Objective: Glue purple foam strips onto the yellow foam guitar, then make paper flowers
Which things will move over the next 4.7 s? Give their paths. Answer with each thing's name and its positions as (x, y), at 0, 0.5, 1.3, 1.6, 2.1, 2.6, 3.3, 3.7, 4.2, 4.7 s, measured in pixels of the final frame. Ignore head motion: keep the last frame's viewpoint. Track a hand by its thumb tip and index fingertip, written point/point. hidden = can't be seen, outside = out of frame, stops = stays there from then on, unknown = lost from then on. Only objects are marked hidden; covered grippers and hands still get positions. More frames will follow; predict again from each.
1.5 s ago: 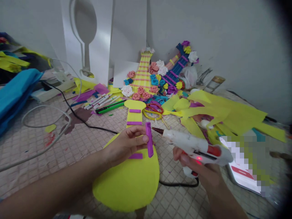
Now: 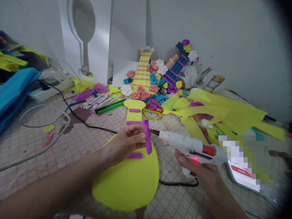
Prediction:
purple foam strip: (148, 137) (146, 133) (142, 126) (140, 125) (138, 122) (136, 119) (133, 182) (129, 179) (130, 175) (130, 174)
white hot glue gun: (191, 148) (189, 147) (187, 149) (187, 148) (187, 148) (193, 137) (215, 130) stops
left hand: (148, 136)/(148, 131) (145, 132)/(145, 128) (141, 126)/(142, 123) (139, 124)/(141, 122) (137, 122)/(136, 119) (136, 119)/(136, 115) (135, 186)/(143, 180) (132, 181)/(143, 178) (131, 177)/(142, 174) (132, 177)/(140, 173)
right hand: (177, 156)/(178, 161) (176, 157)/(174, 160) (175, 158)/(176, 163) (175, 156)/(172, 154) (174, 157)/(171, 153) (179, 146)/(183, 154) (199, 135)/(201, 148) (198, 135)/(200, 147) stops

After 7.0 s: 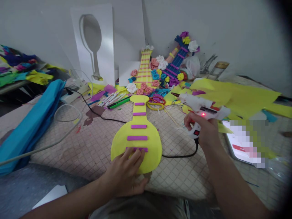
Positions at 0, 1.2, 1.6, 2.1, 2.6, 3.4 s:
white hot glue gun: (201, 106) (204, 106) (205, 104) (173, 114) (171, 116) (179, 122)
left hand: (144, 178)/(145, 153) (110, 151)/(121, 136) (123, 127)/(127, 121) (137, 106)/(138, 106) (128, 107)/(130, 107) (117, 99)/(119, 100)
right hand: (189, 114)/(190, 124) (190, 113)/(188, 120) (194, 110)/(189, 113) (170, 119)/(169, 116) (170, 122)/(169, 118) (178, 129)/(178, 126)

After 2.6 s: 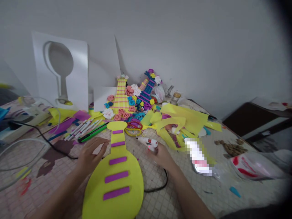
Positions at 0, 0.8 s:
white hot glue gun: (149, 144) (156, 148)
left hand: (106, 145)/(109, 143) (93, 137)/(95, 136)
right hand: (148, 151)/(148, 146) (156, 156)/(156, 151)

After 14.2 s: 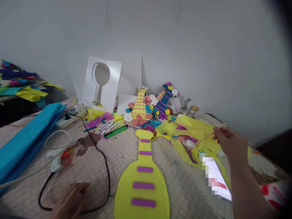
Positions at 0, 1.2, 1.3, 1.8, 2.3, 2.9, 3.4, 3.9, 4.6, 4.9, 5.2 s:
yellow foam guitar: (143, 186) (143, 186) (143, 186) (143, 186) (143, 186) (143, 186) (143, 186) (142, 166) (131, 151) stops
thin wooden stick: (205, 137) (163, 140) (164, 141) (157, 143) (120, 127) (121, 134) (121, 134) (121, 134) hidden hidden hidden
left hand: (85, 197)/(88, 187) (153, 142)/(148, 146) (151, 142)/(146, 145) (146, 146)/(145, 147) (120, 132)/(121, 130) (115, 132)/(117, 130) (133, 138)/(135, 136) (141, 140)/(142, 136) (127, 126)/(128, 124) stops
right hand: (214, 127)/(214, 131) (173, 139)/(170, 140) (176, 139)/(174, 140) (167, 144)/(165, 144) (173, 141)/(170, 145) (167, 149)/(165, 154) (164, 148)/(163, 149) (156, 141)/(153, 139) (148, 132)/(149, 130) (147, 129)/(147, 126) (157, 128)/(158, 125)

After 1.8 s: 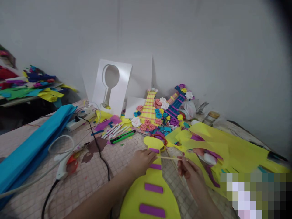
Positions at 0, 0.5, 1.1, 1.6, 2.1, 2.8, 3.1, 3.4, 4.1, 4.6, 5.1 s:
yellow foam guitar: (153, 190) (153, 190) (153, 190) (153, 190) (153, 198) (140, 182) (142, 182) (143, 181) (146, 180) (146, 178) (147, 177)
thin wooden stick: (169, 158) (128, 133) (128, 142) (128, 142) (128, 142) hidden hidden hidden hidden hidden hidden
left hand: (156, 159)/(155, 159) (127, 138)/(128, 136) (122, 138)/(124, 135) (141, 146)/(143, 144) (150, 151)/(151, 145) (134, 134)/(136, 131) stops
right hand: (182, 160)/(179, 159) (189, 157)/(185, 160) (180, 164)/(178, 169) (177, 162)/(175, 163) (167, 153)/(164, 150) (158, 139)/(159, 137) (156, 136)/(157, 133) (168, 135)/(169, 132) (168, 136)/(168, 132) (186, 132)/(188, 129) (177, 131)/(179, 128)

